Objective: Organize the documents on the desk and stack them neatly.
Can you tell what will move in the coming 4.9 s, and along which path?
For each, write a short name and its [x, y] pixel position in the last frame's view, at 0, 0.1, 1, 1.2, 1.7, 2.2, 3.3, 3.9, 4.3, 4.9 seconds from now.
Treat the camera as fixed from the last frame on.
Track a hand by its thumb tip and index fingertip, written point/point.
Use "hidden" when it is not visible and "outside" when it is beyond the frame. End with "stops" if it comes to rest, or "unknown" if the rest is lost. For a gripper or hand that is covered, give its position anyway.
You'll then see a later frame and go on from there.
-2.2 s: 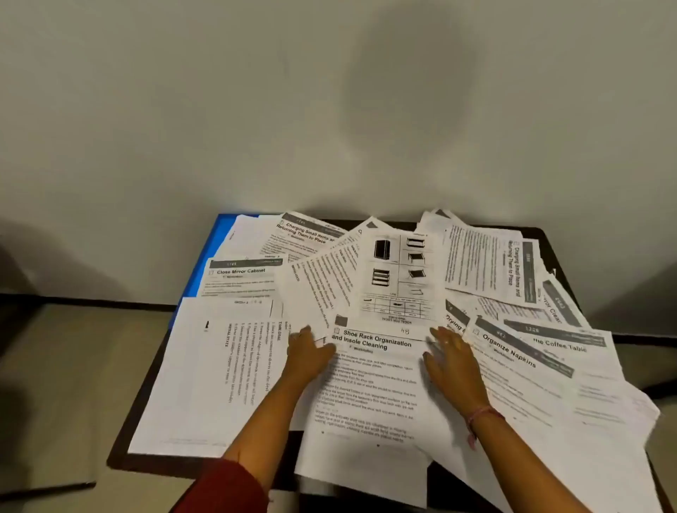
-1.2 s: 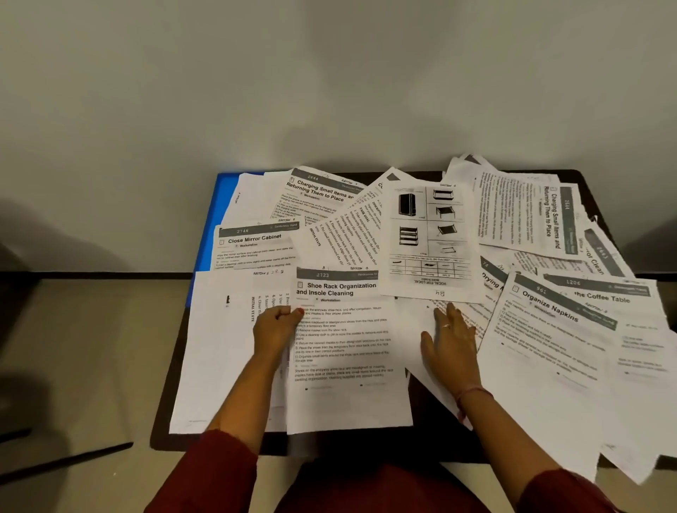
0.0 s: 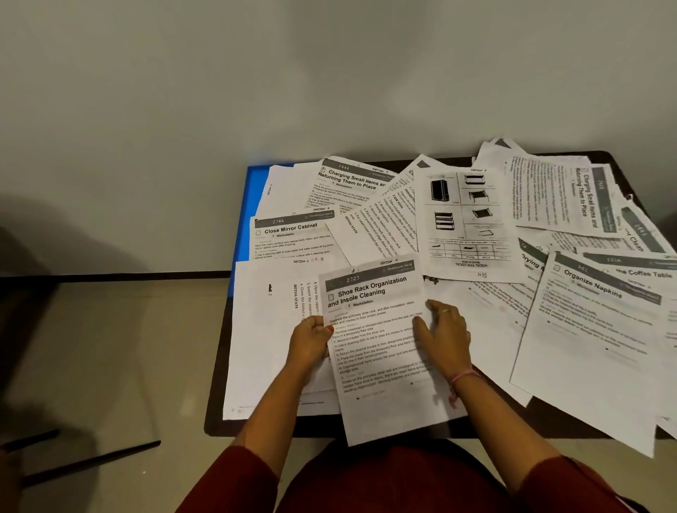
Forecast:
Shoe Rack Organization sheet: [387, 345] [390, 349] [409, 334] [407, 337] [423, 314] stops
blinkit sheet with QR code: [262, 336] [262, 336] [266, 336] [267, 335] [237, 302] [251, 253] [400, 335] stops
Task ID text sheet: [309, 341] [309, 341] [309, 341] [309, 341] [309, 341] [309, 341] [314, 335] [289, 325] [278, 331] [274, 329]
left hand: [328, 328]/[331, 328] [330, 333]/[332, 333] [264, 324]/[229, 327] [265, 328]/[231, 325] [197, 287]/[193, 291] [191, 234]/[192, 250] [293, 318]/[266, 314] [240, 328]/[243, 328] [224, 360]/[225, 357] [223, 368]/[218, 365]
right hand: [417, 318]/[428, 302] [419, 319]/[430, 304] [462, 292]/[455, 283] [461, 295]/[456, 285] [451, 285]/[459, 275] [369, 258]/[378, 247] [437, 317]/[436, 311] [439, 316]/[438, 312] stops

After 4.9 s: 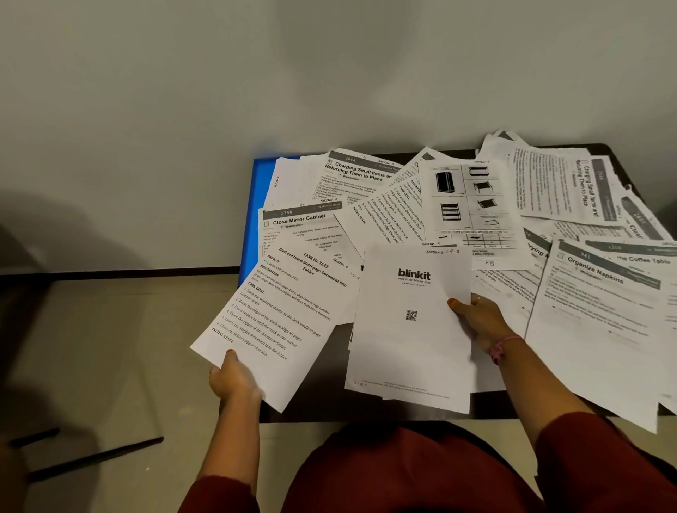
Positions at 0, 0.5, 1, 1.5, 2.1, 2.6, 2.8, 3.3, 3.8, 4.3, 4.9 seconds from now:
blinkit sheet with QR code: [411, 322] [413, 317] [391, 328] [370, 319] [354, 323] [389, 317] [396, 314] [434, 317] [505, 312] [557, 321] [586, 330]
Task ID text sheet: [286, 317] [287, 315] [289, 313] [266, 271] [301, 274] [381, 224] hidden hidden hidden hidden hidden
left hand: [236, 355]/[232, 353] [245, 347]/[219, 347] [251, 304]/[235, 302] [224, 273]/[229, 271] [288, 310]/[292, 301] [341, 313]/[348, 302] [331, 292]/[352, 295] [397, 293]/[391, 276] [468, 283]/[460, 269] [524, 290]/[519, 280] [541, 298]/[541, 304]
right hand: [451, 302]/[450, 300] [448, 302]/[446, 298] [428, 307]/[425, 303] [403, 295]/[401, 291] [395, 283]/[388, 283] [433, 277]/[426, 275] [441, 277]/[433, 284] [483, 282]/[503, 311] [549, 299]/[546, 290] [605, 318]/[596, 315] [633, 329]/[625, 326]

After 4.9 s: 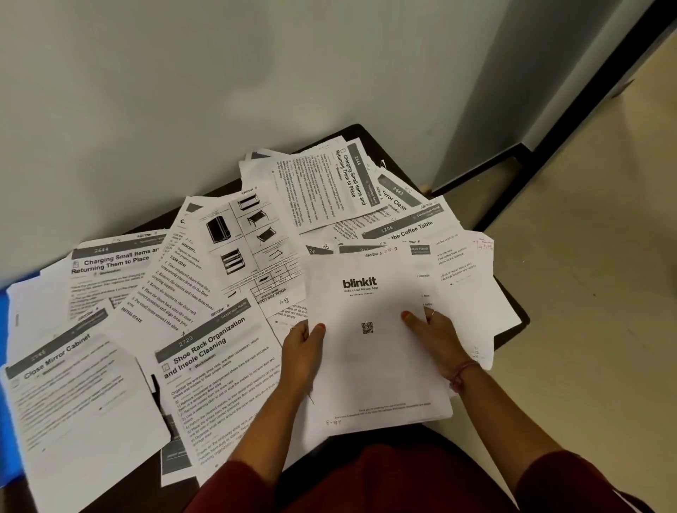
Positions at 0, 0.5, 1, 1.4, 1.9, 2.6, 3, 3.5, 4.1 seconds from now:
blinkit sheet with QR code: [369, 335] [400, 315] [393, 310] [349, 300] [320, 304] [315, 303] [310, 292] [328, 322] [347, 333]
Charging Small Items sheet: [319, 186] [319, 186] [319, 186] [319, 186] [319, 186] [325, 173] [345, 134] [353, 202] [398, 263]
left hand: [321, 325]/[322, 332] [302, 349]/[302, 330] [320, 310]/[315, 302] [306, 288]/[306, 286] [277, 303]/[275, 293] [266, 300]/[268, 293] [254, 294]/[257, 282] [259, 313]/[264, 308] [284, 328]/[285, 323]
right hand: [406, 312]/[403, 309] [437, 298]/[433, 295] [430, 292]/[428, 287] [384, 275]/[382, 270] [366, 219]/[374, 217] [380, 168]/[382, 167] [409, 92]/[404, 90] [407, 176]/[399, 182] [394, 252]/[383, 254]

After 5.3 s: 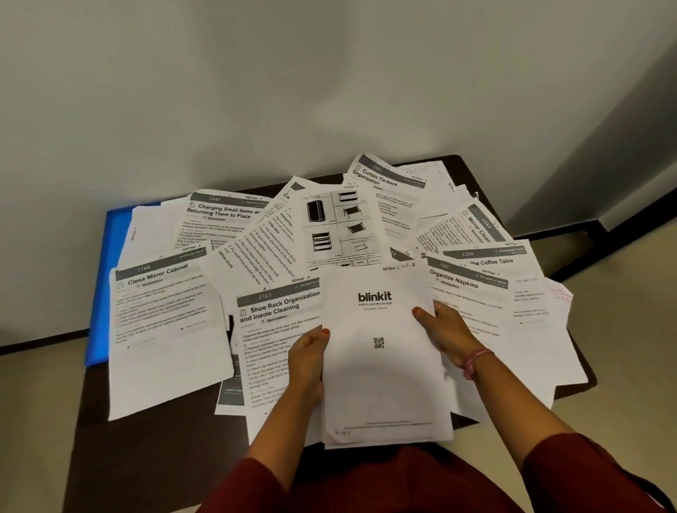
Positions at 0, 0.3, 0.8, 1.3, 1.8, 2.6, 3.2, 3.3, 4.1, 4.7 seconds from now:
blinkit sheet with QR code: [381, 351] [339, 358] [296, 366] [297, 366] [293, 361] [262, 355] [254, 333] [256, 327] [248, 320] [238, 315]
Close Mirror Cabinet sheet: [169, 328] [169, 328] [169, 328] [169, 328] [169, 328] [169, 328] [169, 328] [169, 328] [164, 327] [136, 321]
left hand: [330, 334]/[329, 330] [286, 347]/[286, 344] [251, 374]/[243, 368] [251, 373]/[251, 362] [244, 367]/[252, 362] [216, 367]/[219, 356] [177, 345]/[182, 340] [155, 340]/[157, 333] [143, 328]/[102, 325] [76, 317]/[87, 312]
right hand: [415, 308]/[410, 301] [371, 311]/[367, 305] [326, 323]/[328, 327] [329, 325]/[330, 333] [325, 316]/[329, 308] [294, 326]/[296, 313] [282, 315]/[284, 305] [284, 310]/[286, 301] [275, 301]/[279, 294] [262, 297]/[269, 287]

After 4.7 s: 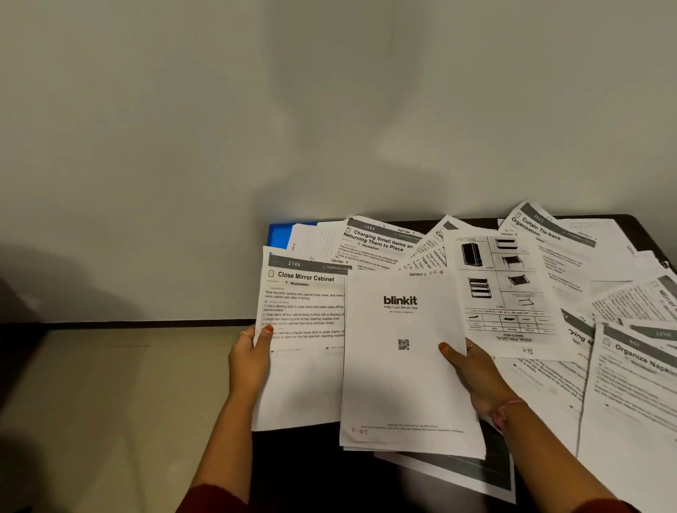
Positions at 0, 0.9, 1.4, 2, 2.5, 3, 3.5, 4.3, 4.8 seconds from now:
blinkit sheet with QR code: [405, 354] [422, 394] [436, 403] [464, 406] [524, 409] [595, 417] [631, 430] outside outside
Close Mirror Cabinet sheet: [305, 338] [325, 370] [349, 374] hidden hidden hidden hidden hidden hidden
left hand: [268, 327]/[272, 323] [324, 364]/[323, 351] [365, 379]/[369, 367] [414, 378]/[417, 372] [481, 379]/[472, 363] [544, 390]/[539, 381] [581, 406]/[582, 398] [614, 424]/[587, 408] [636, 435]/[597, 404]
right hand: [439, 342]/[439, 331] [469, 374]/[462, 355] [486, 387]/[479, 366] [513, 393]/[507, 374] [579, 407]/[571, 385] [653, 422]/[645, 401] outside/[675, 423] outside outside

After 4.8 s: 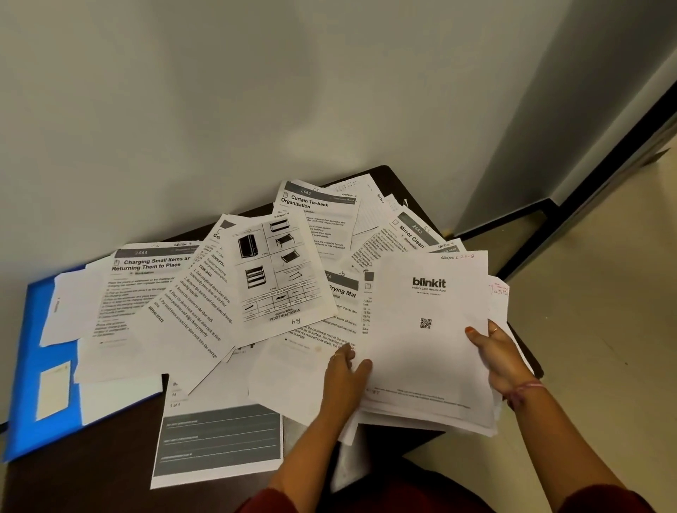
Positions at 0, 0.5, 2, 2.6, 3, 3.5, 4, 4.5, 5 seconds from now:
blinkit sheet with QR code: [426, 334] [424, 333] [397, 305] [399, 318] [397, 331] [372, 333] [363, 317] [343, 318] [323, 318]
Wipe Drying Mat sheet: [312, 360] [319, 355] [278, 416] [274, 420] [266, 407] [243, 444] [221, 458] [134, 463] [104, 435]
rack assembly diagram sheet: [275, 274] [275, 274] [275, 274] [275, 274] [275, 274] [275, 274] [205, 307] [80, 383] [80, 383]
left hand: [368, 362]/[351, 346] [292, 363]/[268, 349] [210, 455]/[213, 444] [212, 459]/[218, 448] [202, 454]/[207, 437] outside/[178, 479] outside/[144, 485] outside/[61, 494] outside/[35, 505]
right hand: [467, 329]/[464, 315] [464, 327]/[461, 313] [409, 332]/[402, 325] [409, 346]/[403, 342] [407, 358]/[400, 358] [365, 359]/[385, 355] [366, 343]/[375, 342] [339, 349]/[362, 336] [318, 348]/[344, 331]

